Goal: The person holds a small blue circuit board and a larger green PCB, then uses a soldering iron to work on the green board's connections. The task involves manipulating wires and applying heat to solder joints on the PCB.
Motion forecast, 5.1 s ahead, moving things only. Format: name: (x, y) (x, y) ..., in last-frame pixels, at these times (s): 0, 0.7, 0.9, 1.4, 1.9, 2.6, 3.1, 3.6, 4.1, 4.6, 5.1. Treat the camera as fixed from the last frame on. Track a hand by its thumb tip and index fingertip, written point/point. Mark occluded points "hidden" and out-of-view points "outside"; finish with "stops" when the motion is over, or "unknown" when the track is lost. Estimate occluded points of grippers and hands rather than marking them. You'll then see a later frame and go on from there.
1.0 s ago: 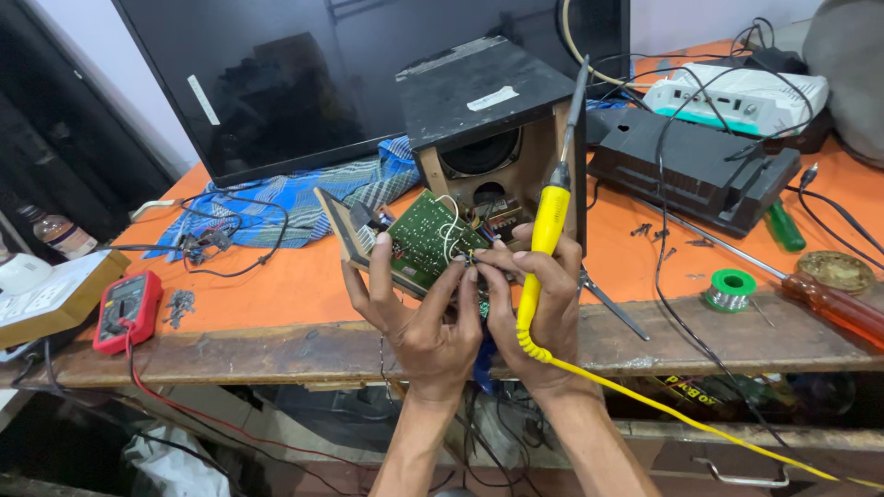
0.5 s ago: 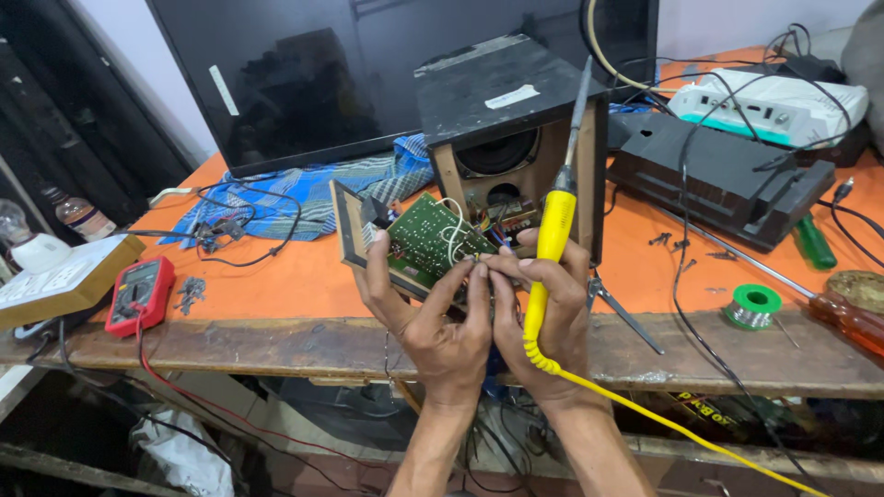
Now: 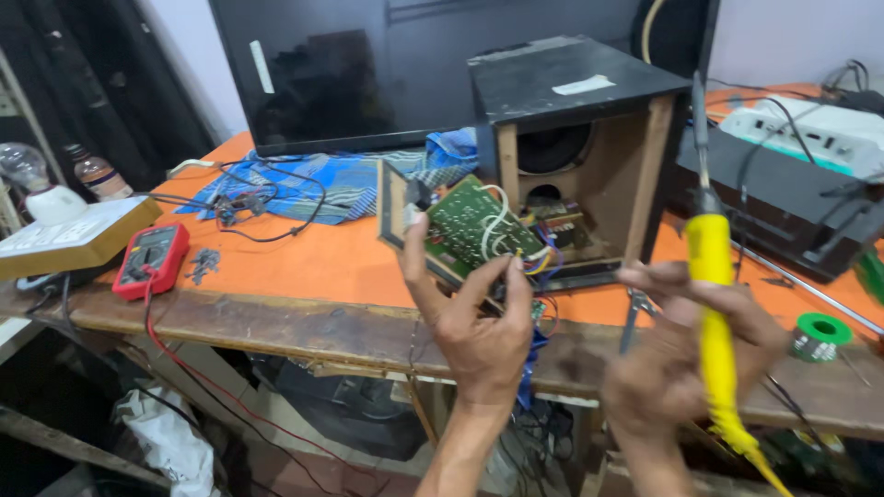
yellow soldering iron: (709, 248) (693, 324) (698, 328) (702, 333) (722, 331) (696, 326) (661, 270) (651, 206) (672, 209) stops
green circuit board on wooden panel: (468, 229) (460, 238) (459, 236) (460, 237) (458, 238) (449, 248) (463, 246) (465, 240) (474, 216) stops
small blue circuit board with wires: (525, 258) (513, 267) (514, 266) (527, 261) (517, 276) (512, 280) (533, 269) (546, 251) (553, 252) (548, 253) (546, 254)
left hand: (518, 267)/(511, 258) (514, 277)/(503, 268) (514, 277)/(505, 269) (532, 278)/(514, 272) (507, 292)/(500, 283) (486, 279)/(435, 256) (459, 253)/(374, 220) (418, 228)/(398, 203) (406, 171)/(401, 185) stops
right hand: (668, 300)/(711, 292) (772, 408)/(729, 334) (789, 403)/(724, 340) (800, 394)/(728, 346) (817, 396)/(736, 344) (735, 398)/(745, 354) (554, 313)/(602, 306) (561, 263)/(603, 241) (563, 257)/(627, 240) stops

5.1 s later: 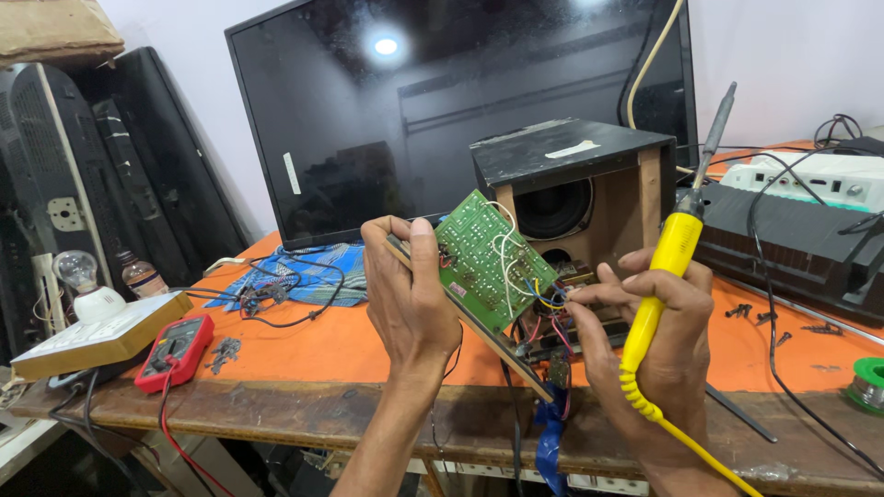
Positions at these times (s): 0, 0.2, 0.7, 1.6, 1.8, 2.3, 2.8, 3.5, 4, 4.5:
yellow soldering iron: (678, 239) (676, 239) (663, 243) (650, 248) (649, 247) (653, 247) (653, 237) (670, 234) (640, 239) (638, 232)
left hand: (415, 221)/(414, 240) (416, 223)/(414, 240) (412, 231)/(410, 245) (435, 269)/(384, 252) (443, 262)/(392, 257) (452, 261)/(432, 268) (485, 288)/(444, 261) (463, 278)/(402, 234) (466, 273)/(400, 228) (471, 273)/(403, 227)
right hand: (574, 302)/(639, 274) (572, 302)/(638, 274) (567, 306)/(626, 281) (559, 314)/(613, 288) (561, 314)/(613, 286) (560, 311)/(614, 284) (557, 305)/(613, 277) (565, 294)/(626, 265) (520, 316)/(595, 276) (520, 294)/(585, 267)

